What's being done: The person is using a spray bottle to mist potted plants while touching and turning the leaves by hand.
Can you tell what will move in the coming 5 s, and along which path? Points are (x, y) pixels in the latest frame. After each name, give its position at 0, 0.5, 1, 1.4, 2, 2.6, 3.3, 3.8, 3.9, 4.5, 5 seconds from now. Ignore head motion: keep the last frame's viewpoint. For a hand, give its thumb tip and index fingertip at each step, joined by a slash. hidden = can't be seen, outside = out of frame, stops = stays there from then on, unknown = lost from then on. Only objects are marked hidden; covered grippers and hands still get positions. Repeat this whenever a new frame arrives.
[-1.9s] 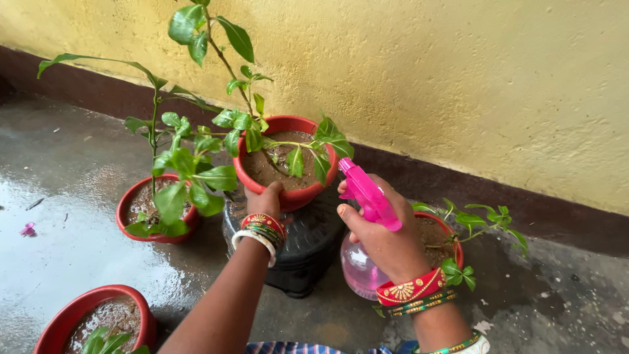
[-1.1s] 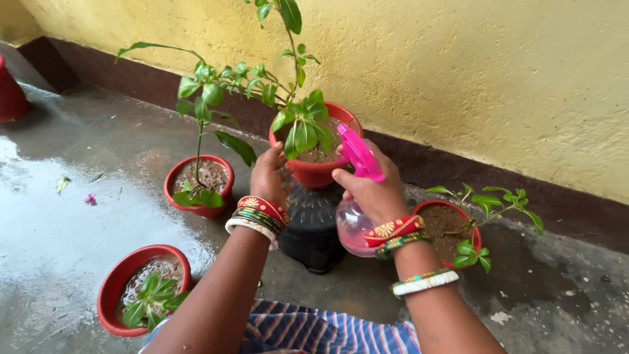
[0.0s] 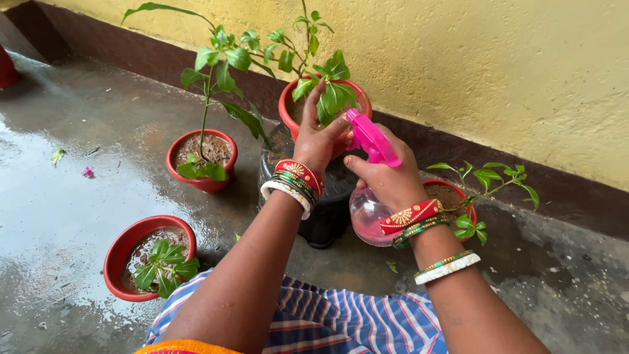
left hand: (348, 120)/(326, 83) (337, 113)/(331, 102) (337, 105)/(336, 113) (332, 114)/(318, 96) (339, 118)/(318, 94) (324, 121)/(311, 99) (341, 131)/(331, 98) (323, 109)/(319, 112) (321, 109)/(323, 109) (322, 124)/(322, 101) (322, 124)/(321, 107)
right hand: (347, 161)/(352, 135) (345, 162)/(350, 138) (351, 162)/(353, 142) (352, 162)/(354, 139) (349, 164)/(350, 143) (351, 161)/(353, 142) (355, 166)/(359, 139) (349, 163)/(352, 144) (347, 164)/(350, 145) (346, 166)/(350, 144) (347, 168)/(348, 152)

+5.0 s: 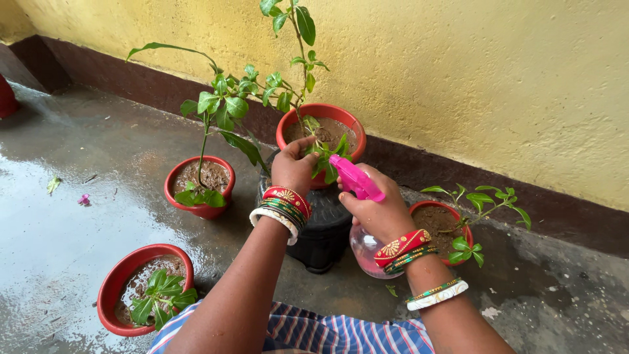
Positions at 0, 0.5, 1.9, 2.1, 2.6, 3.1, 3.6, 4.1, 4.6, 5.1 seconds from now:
pink spray bottle: (369, 219) (373, 217) (377, 217) (378, 216) (383, 217) (384, 219) (377, 220) (369, 226) (370, 226) (371, 218)
left hand: (316, 153)/(314, 137) (318, 148)/(310, 130) (325, 159)/(301, 117) (331, 153)/(269, 138) (345, 146)/(348, 146) (341, 160)/(335, 157) (337, 166)/(334, 153) (314, 144)/(304, 132) (320, 153)/(321, 153) (291, 130)/(287, 126)
right hand: (340, 195)/(341, 180) (347, 190)/(348, 179) (351, 188)/(355, 173) (352, 186)/(355, 170) (358, 186)/(360, 167) (356, 189)/(359, 175) (351, 187)/(354, 172) (342, 196)/(345, 182) (342, 198)/(345, 180) (346, 189)/(348, 175)

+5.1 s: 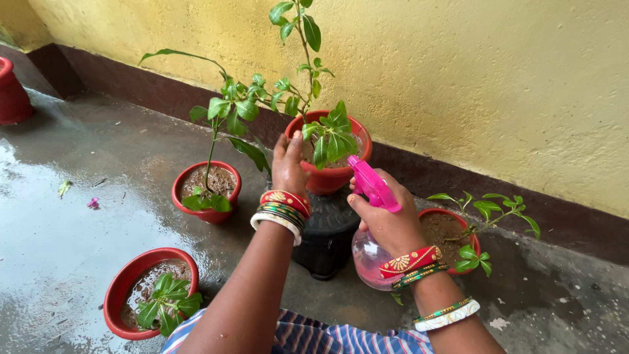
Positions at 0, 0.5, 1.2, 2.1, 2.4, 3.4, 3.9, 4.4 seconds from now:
pink spray bottle: (375, 226) (370, 224) (373, 226) (381, 230) (382, 229) (381, 229) (376, 229) (362, 221)
left hand: (296, 135)/(292, 131) (311, 142)/(308, 132) (310, 151)/(312, 146) (318, 166)/(330, 137) (329, 167)/(331, 141) (328, 164)/(323, 130) (334, 163)/(315, 135) (333, 200)/(308, 154)
right hand: (350, 197)/(353, 183) (344, 195)/(347, 179) (346, 198)/(349, 182) (354, 198)/(357, 189) (352, 201)/(357, 180) (351, 199)/(354, 187) (348, 199)/(352, 184) (341, 184)/(356, 172)

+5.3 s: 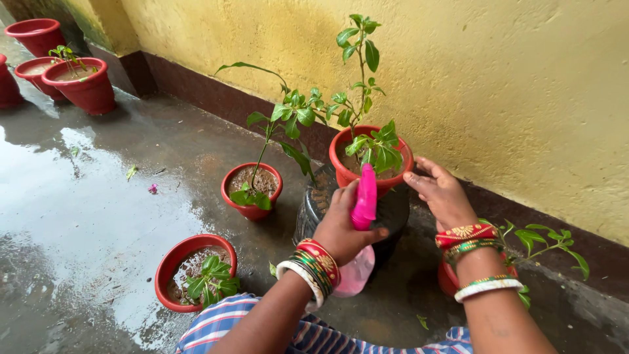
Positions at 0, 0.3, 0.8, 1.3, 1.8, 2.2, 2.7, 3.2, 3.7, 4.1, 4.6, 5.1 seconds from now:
pink spray bottle: (358, 236) (370, 238) (377, 239) (379, 241) (375, 241) (376, 241) (375, 242) (373, 234) (365, 205) (375, 229) (400, 224) (411, 238)
left hand: (380, 236)/(358, 178) (406, 234)/(374, 184) (410, 227)/(379, 191) (412, 234)/(380, 198) (407, 234)/(373, 194) (409, 231)/(374, 195) (408, 231)/(376, 195) (405, 224)/(371, 189) (385, 193)/(352, 161) (390, 210)/(366, 177) (360, 187)/(342, 176) (358, 175)/(344, 166)
right hand: (407, 174)/(415, 159) (406, 159)/(405, 151) (397, 175)/(394, 164) (414, 162)/(404, 159) (402, 166)/(395, 170) (395, 168)/(393, 164) (392, 172)/(389, 169) (394, 180)/(388, 175) (364, 221)/(375, 172) (359, 224)/(363, 192) (388, 210)/(394, 177) (400, 224)/(396, 189)

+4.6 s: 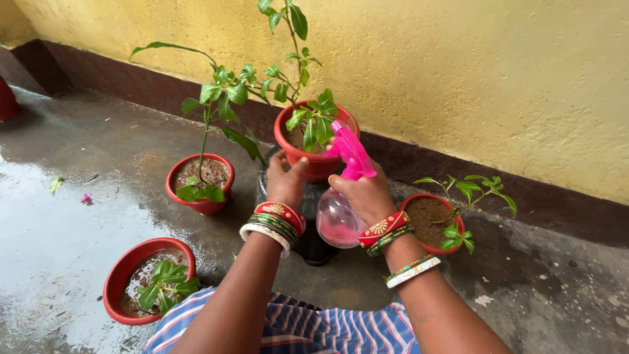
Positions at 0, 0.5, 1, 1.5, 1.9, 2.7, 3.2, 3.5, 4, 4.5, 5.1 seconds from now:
pink spray bottle: (345, 192) (358, 203) (354, 209) (359, 205) (369, 203) (367, 208) (366, 205) (359, 192) (346, 195) (349, 201) (349, 205)
left hand: (306, 161)/(287, 153) (303, 149)/(289, 142) (308, 149)/(311, 148) (314, 152)/(312, 143) (338, 151)/(342, 150) (324, 154)/(314, 143) (329, 162)/(323, 155) (339, 178)/(346, 186) (320, 167)/(323, 174) (292, 130)/(290, 118) (298, 147)/(296, 136)
right hand: (331, 179)/(334, 145) (345, 192)/(339, 158) (340, 198)/(332, 170) (347, 193)/(341, 161) (358, 191)/(353, 158) (348, 195)/(345, 165) (347, 185)/(349, 154) (343, 171)/(358, 131) (330, 179)/(333, 142) (333, 189)/(324, 158) (332, 192)/(324, 165)

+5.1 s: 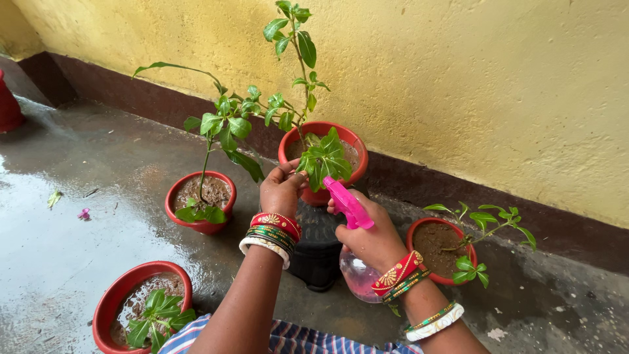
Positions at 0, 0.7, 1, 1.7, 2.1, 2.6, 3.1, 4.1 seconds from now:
pink spray bottle: (359, 243) (360, 241) (368, 244) (372, 248) stops
left hand: (304, 173)/(301, 161) (309, 178)/(321, 143) (320, 184)/(325, 160) (325, 175)/(312, 169) (323, 180)/(323, 171) (325, 179)/(323, 174) (322, 173)/(319, 165) (323, 178)/(313, 144)
right hand: (340, 228)/(332, 198) (345, 227)/(338, 195) (353, 227)/(346, 196) (354, 232)/(346, 201) (353, 232)/(346, 210) stops

